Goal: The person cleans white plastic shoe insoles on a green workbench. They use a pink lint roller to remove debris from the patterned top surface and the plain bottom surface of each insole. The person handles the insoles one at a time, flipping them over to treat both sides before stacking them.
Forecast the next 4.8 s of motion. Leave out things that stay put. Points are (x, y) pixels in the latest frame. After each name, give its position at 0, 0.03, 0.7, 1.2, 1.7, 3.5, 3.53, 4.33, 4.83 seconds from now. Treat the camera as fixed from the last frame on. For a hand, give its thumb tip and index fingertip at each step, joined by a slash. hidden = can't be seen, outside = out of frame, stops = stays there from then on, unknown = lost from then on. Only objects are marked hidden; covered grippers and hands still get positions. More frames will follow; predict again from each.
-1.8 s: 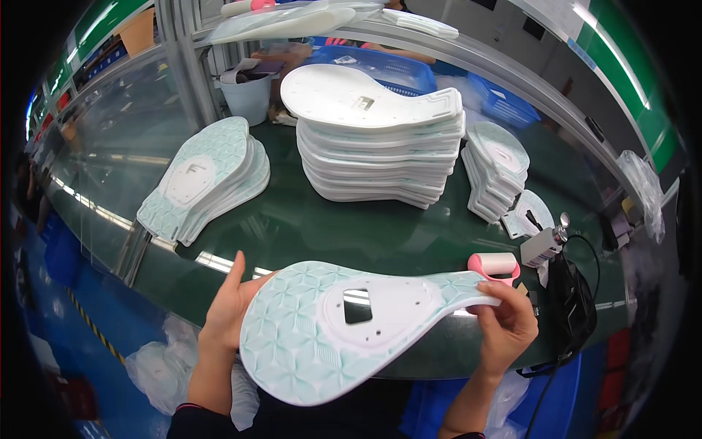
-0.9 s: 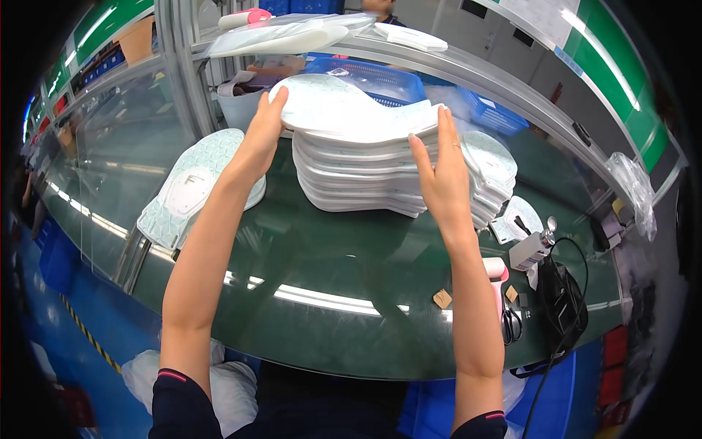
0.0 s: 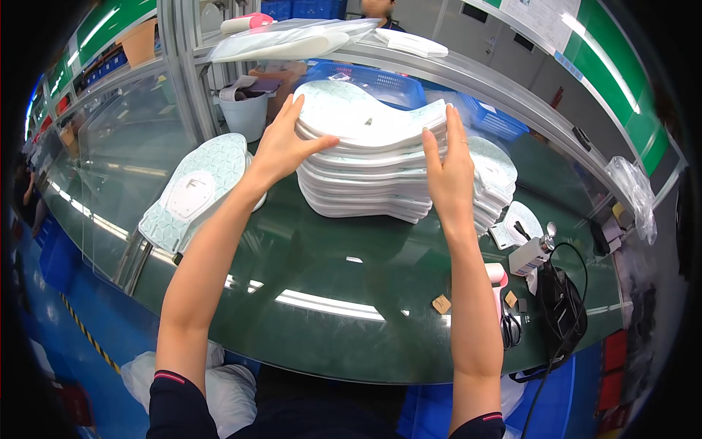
white insole with teal pattern: (193, 189) (193, 189) (190, 187) (275, 272) (393, 316) (384, 329) (383, 328) (382, 329) (348, 311)
left hand: (335, 141)/(295, 96) (335, 142)/(296, 97) (223, 184)/(217, 164) (255, 269)/(254, 234) (340, 339)/(332, 286) (348, 328)/(331, 282) (348, 323)/(334, 281) (310, 330)/(334, 295) (279, 303)/(299, 285)
right hand: (430, 133)/(454, 111) (428, 133)/(455, 110) (412, 294)/(418, 260) (342, 360)/(347, 306) (450, 340)/(402, 332) (481, 352)/(474, 309) (482, 351)/(474, 308) (469, 351)/(471, 314) (445, 307)/(459, 298)

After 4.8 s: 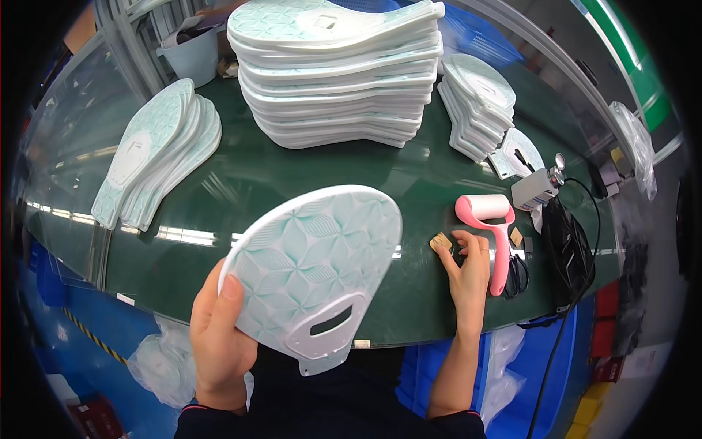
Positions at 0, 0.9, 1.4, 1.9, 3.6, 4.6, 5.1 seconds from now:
white insole with teal pattern: (316, 280) (324, 304) (349, 311) (348, 311) (356, 309) (370, 260) (379, 245)
small tan eraser block: (440, 243) (453, 281) (391, 382) (387, 379) (423, 363) hidden hidden
left hand: (225, 277)/(254, 244) (276, 320)/(307, 264) (308, 348)/(322, 274) (307, 349)/(329, 280) (310, 336)/(328, 270) (223, 279)/(213, 183) unknown
right hand: (444, 249)/(460, 237) (462, 277)/(471, 266) (334, 359)/(372, 363) (335, 351)/(371, 356) (364, 361)/(409, 349) (433, 297)/(400, 263) (442, 278)/(413, 248)

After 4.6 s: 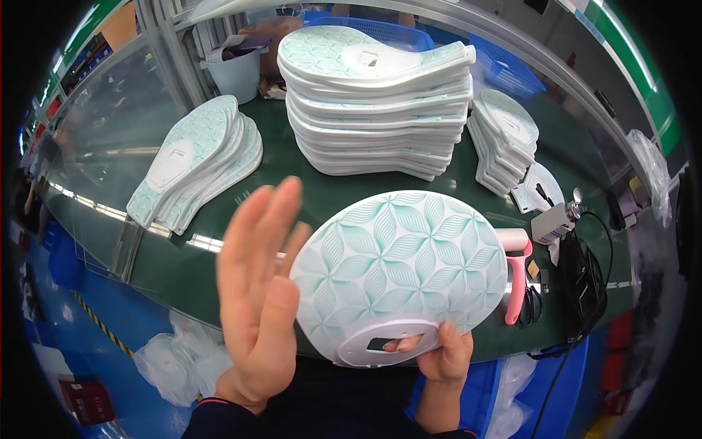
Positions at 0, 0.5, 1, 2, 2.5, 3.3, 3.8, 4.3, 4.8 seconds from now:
white insole with teal pattern: (397, 283) (407, 270) (398, 276) (457, 283) (428, 295) (396, 272) (483, 214) (519, 188) (469, 185)
right hand: (452, 320)/(423, 287) (461, 302)/(437, 274) (452, 306)/(432, 273) (531, 336)/(512, 281) (555, 329)/(531, 265) (531, 334)/(473, 287) (604, 230)/(536, 162) (649, 180)/(543, 106) (451, 291)/(451, 222)

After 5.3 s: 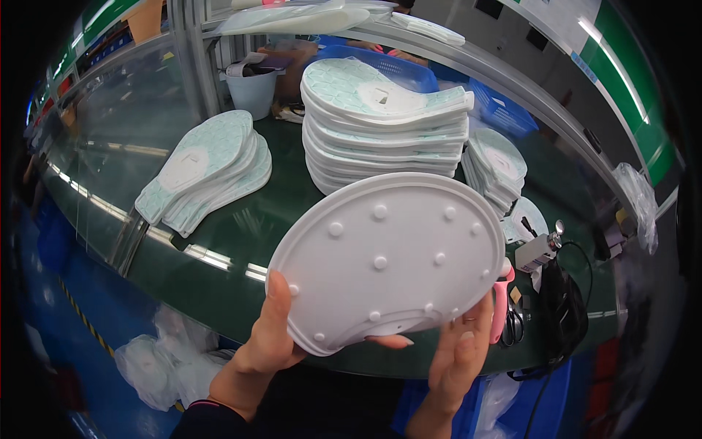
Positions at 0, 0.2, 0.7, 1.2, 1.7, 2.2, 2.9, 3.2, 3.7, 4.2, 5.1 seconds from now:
white insole with teal pattern: (386, 266) (382, 289) (386, 305) (362, 315) (327, 302) (351, 307) (343, 297) (328, 293) (341, 313) (343, 318) (354, 337)
pink lint roller: (502, 288) (502, 288) (502, 288) (496, 278) (435, 324) (504, 273) (465, 330) (446, 308) (498, 273) stops
small tan eraser block: hidden hidden hidden hidden (462, 285) (462, 285) (462, 285) (462, 285) (462, 285) (461, 284) (447, 362)
left hand: (273, 264)/(359, 230) (247, 277)/(315, 236) (247, 307)/(300, 255) (228, 293)/(292, 262) (224, 277)/(288, 249) (194, 284)/(300, 249) (211, 281)/(305, 255) (210, 270)/(285, 243) (216, 297)/(268, 267) (226, 299)/(282, 272) (221, 329)/(309, 294)
right hand: (464, 339)/(477, 283) (456, 363)/(426, 305) (459, 356)/(430, 308) (502, 290)/(524, 270) (458, 346)/(461, 318) (506, 289)/(526, 268) (472, 390)/(464, 353) (469, 334)/(475, 302) (503, 288)/(517, 268) (459, 291)/(470, 285) (398, 353)/(446, 337)

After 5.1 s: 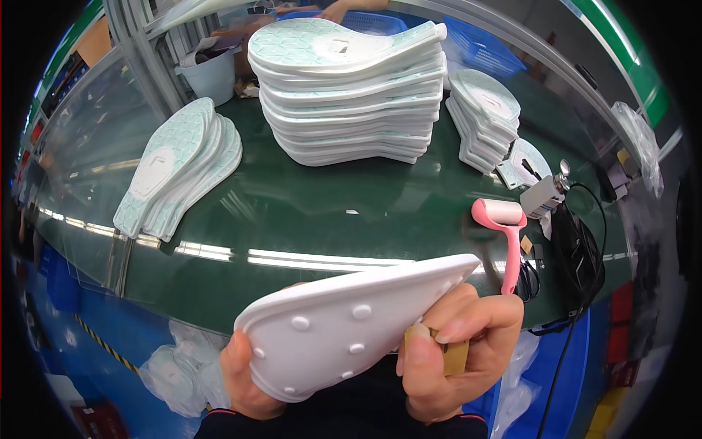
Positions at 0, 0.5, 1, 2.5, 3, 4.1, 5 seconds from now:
white insole with teal pattern: (340, 326) (342, 322) (343, 311) (358, 288) (364, 286) (288, 289) (293, 302)
pink lint roller: (505, 227) (505, 227) (505, 227) (505, 227) (505, 227) (505, 259) (388, 317)
small tan eraser block: (451, 353) (480, 356) hidden hidden hidden (439, 274) (439, 274)
left hand: (195, 338)/(280, 284) (215, 316)/(273, 279) (207, 305)/(256, 261) (164, 299)/(259, 207) (188, 300)/(292, 200) (177, 275)/(241, 174) (221, 268)/(284, 184)
right hand: (390, 344)/(447, 322) (412, 346)/(470, 322) (509, 249)/(528, 238) (489, 274)/(505, 237) (494, 284)/(486, 237) (566, 290)/(535, 280) (476, 323)/(478, 303)

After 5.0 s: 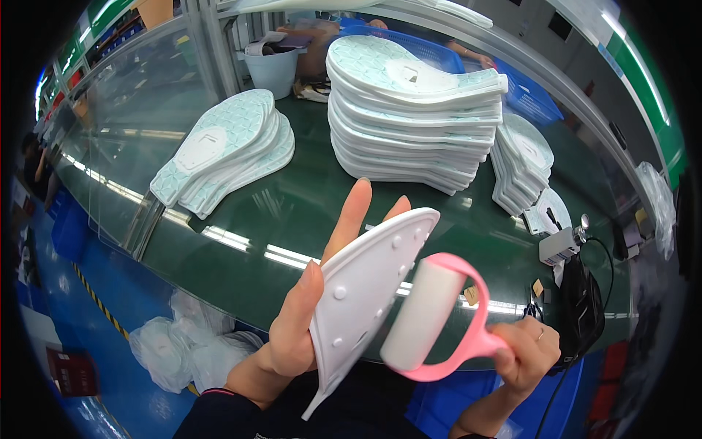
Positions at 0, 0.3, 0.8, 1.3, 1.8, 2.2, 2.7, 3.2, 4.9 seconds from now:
white insole with teal pattern: (362, 299) (392, 299) (393, 298) (387, 308) (402, 333) (402, 334) (410, 341) (413, 342) (375, 293)
pink lint roller: (444, 322) (525, 264) (521, 260) (521, 260) (521, 260) (521, 260) (521, 260) (521, 260) (451, 332)
small tan eraser block: (472, 295) (472, 295) (492, 292) (495, 293) (445, 380) (440, 378) (477, 369) (470, 368) hidden
left hand: (312, 257)/(364, 192) (311, 254)/(365, 194) (303, 253)/(359, 195) (319, 284)/(378, 211) (345, 329)/(404, 242) (355, 328)/(407, 246) (329, 326)/(398, 252) (333, 337)/(404, 253) (287, 259)/(352, 200)
right hand: (496, 344)/(497, 329) (547, 288)/(535, 291) (477, 304)/(492, 289) (505, 301)/(514, 299) (393, 370)/(425, 359) (400, 356)/(441, 357) (423, 360)/(466, 355) (414, 355)/(460, 348) (486, 399)/(500, 356)

